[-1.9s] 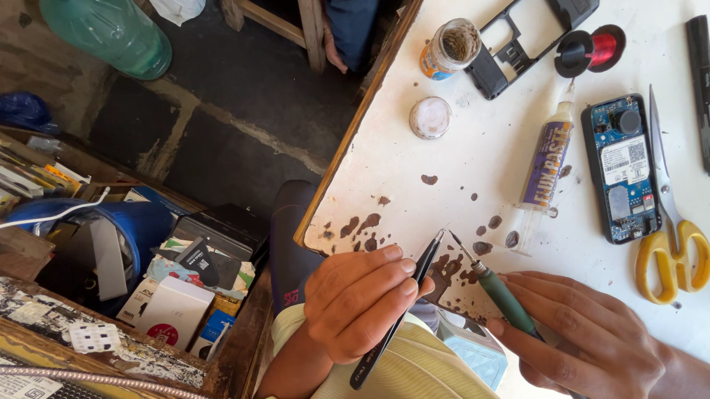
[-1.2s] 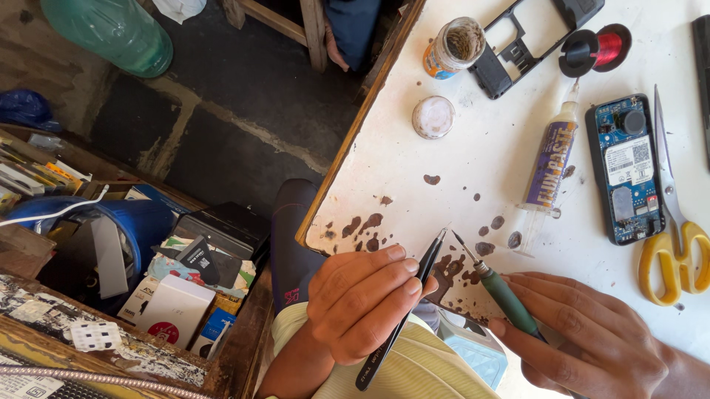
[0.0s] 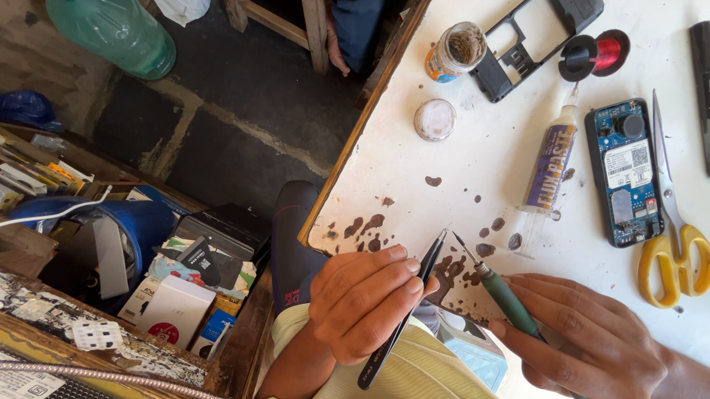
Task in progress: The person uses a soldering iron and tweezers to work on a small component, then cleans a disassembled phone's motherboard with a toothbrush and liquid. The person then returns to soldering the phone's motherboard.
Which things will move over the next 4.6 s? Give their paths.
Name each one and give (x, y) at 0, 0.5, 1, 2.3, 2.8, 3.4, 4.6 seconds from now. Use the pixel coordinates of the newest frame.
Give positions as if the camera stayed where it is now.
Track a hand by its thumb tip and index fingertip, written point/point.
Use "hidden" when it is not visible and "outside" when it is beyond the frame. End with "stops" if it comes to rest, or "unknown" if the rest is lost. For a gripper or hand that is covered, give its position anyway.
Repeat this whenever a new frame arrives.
black tweezers: (405, 308) (404, 310) (400, 309) (403, 308) (396, 310) (394, 312) (388, 313)
green-handled soldering iron: (507, 301) (506, 302) (504, 302) (507, 302) (504, 305) (504, 303) (506, 319)
tiny metal component: (446, 231) (445, 233) (440, 231) (444, 230) (438, 229) (439, 231) (445, 248)
left hand: (439, 285)/(417, 284) (439, 284)/(415, 284) (434, 285)/(412, 284) (437, 280)/(416, 280) (431, 286)/(407, 283) (430, 287)/(406, 284) (415, 307)/(396, 299)
right hand: (511, 331)/(496, 319) (510, 332)/(495, 320) (515, 332)/(496, 318) (515, 331)/(499, 318) (509, 332)/(493, 322) (513, 330)/(494, 320) (523, 360)/(507, 340)

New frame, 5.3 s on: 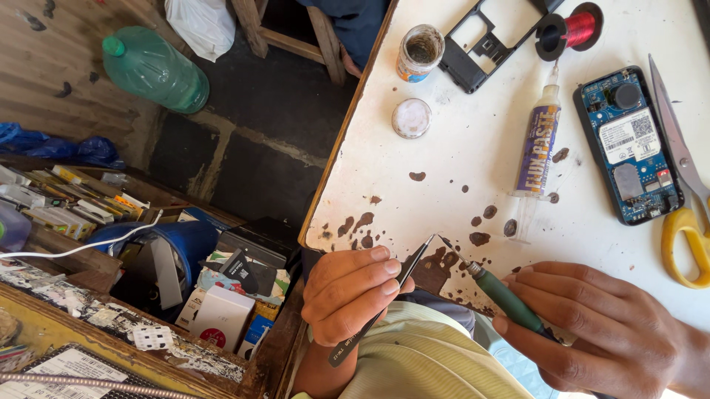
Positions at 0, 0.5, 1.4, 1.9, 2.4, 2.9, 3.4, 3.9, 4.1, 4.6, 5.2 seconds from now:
left hand: (410, 292)/(392, 287) (407, 296)/(392, 283) (409, 292)/(392, 280) (408, 292)/(394, 280) (410, 287)/(391, 278) (411, 285)/(392, 278) (413, 280)/(393, 275) (411, 283)/(392, 273) (412, 282)/(395, 271) (410, 274)/(390, 271) (415, 271)/(391, 271)

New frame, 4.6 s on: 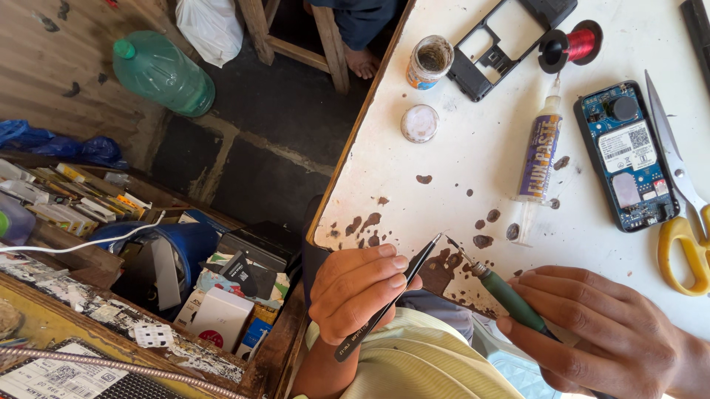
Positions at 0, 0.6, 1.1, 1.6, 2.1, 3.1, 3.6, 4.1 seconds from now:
black tweezers: (389, 296) (390, 294) (390, 294) (391, 291) (391, 292) (376, 287) (315, 273) (288, 199)
green-handled soldering iron: (509, 298) (511, 299) (514, 298) (517, 296) (518, 295) (524, 290) (567, 247) hidden
tiny metal component: (440, 234) (442, 233) (440, 233) (442, 227) (442, 229) (431, 226) (386, 228) hidden
left hand: (419, 283)/(400, 280) (423, 280)/(401, 279) (420, 278)/(397, 277) (428, 270)/(400, 271) (429, 272)/(401, 272) (411, 267)/(382, 264) (349, 259)/(322, 251) (323, 163)/(301, 158)
right hand: (528, 333)/(508, 319) (528, 334)/(509, 322) (535, 339)/(510, 317) (530, 343)/(516, 313) (531, 340)/(516, 312) (532, 328)/(530, 316) (585, 307)/(582, 243) unknown

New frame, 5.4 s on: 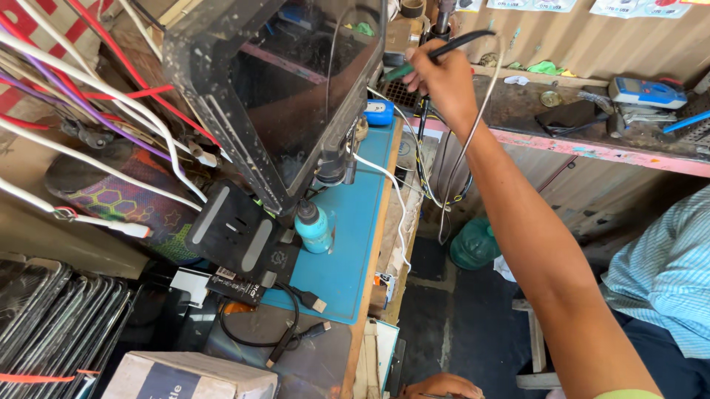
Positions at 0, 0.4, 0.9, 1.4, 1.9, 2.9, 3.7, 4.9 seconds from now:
green-handled soldering iron: (406, 69) (413, 64) (645, 228) outside outside outside outside outside
left hand: (447, 391)/(486, 386) outside/(476, 395) outside outside outside outside outside outside
right hand: (386, 21)/(387, 38) (395, 21)/(393, 40) (707, 231)/(660, 215) outside outside outside outside outside

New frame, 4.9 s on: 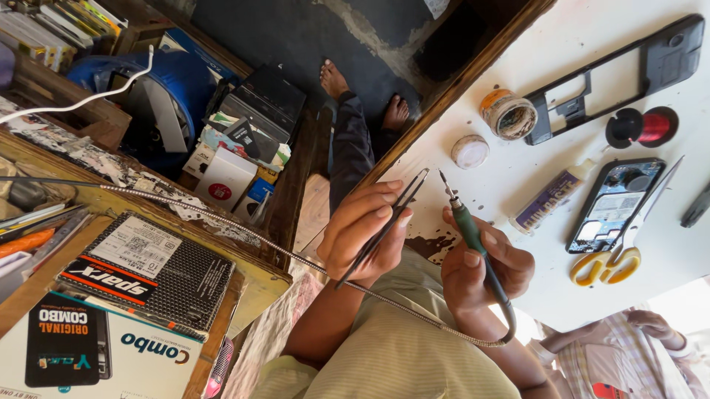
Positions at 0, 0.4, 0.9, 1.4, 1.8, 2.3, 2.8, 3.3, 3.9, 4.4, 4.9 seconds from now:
black tweezers: (383, 229) (387, 231) (387, 231) (386, 232) (388, 232) (391, 233) (390, 232) (390, 232) (389, 233) (388, 233) (366, 208)
tiny metal component: (427, 170) (427, 168) (427, 167) (427, 168) (427, 168) (431, 170) (431, 170) (432, 168) (431, 169) (430, 170) (414, 161)
left hand: (407, 212)/(383, 207) (416, 212)/(387, 210) (416, 211)/(387, 211) (415, 212)/(387, 210) (416, 211)/(389, 209) (422, 215)/(392, 212) stops

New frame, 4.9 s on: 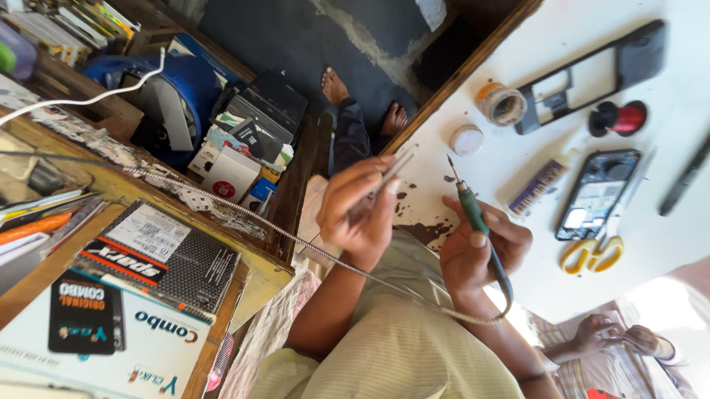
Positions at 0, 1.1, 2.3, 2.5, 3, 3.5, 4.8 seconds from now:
black tweezers: (372, 191) (185, 220) (432, 243) (433, 240) (440, 207) (428, 216) (211, 234)
green-handled soldering iron: (474, 213) (420, 264) (567, 273) (576, 274) (567, 268) (573, 280) hidden
tiny metal component: (416, 147) (231, 154) (489, 232) (493, 228) (481, 187) (466, 198) hidden
left hand: (395, 183)/(377, 174) (216, 195)/(187, 191) (453, 243)/(448, 233) (456, 239)/(453, 231) (458, 201)/(456, 195) (437, 216)/(434, 208) (225, 226)/(220, 224)
right hand: (485, 239)/(496, 220) (513, 289)/(473, 264) (521, 261)/(538, 277) (527, 263)/(548, 283) (521, 260)/(540, 278) (527, 270)/(544, 290) unknown

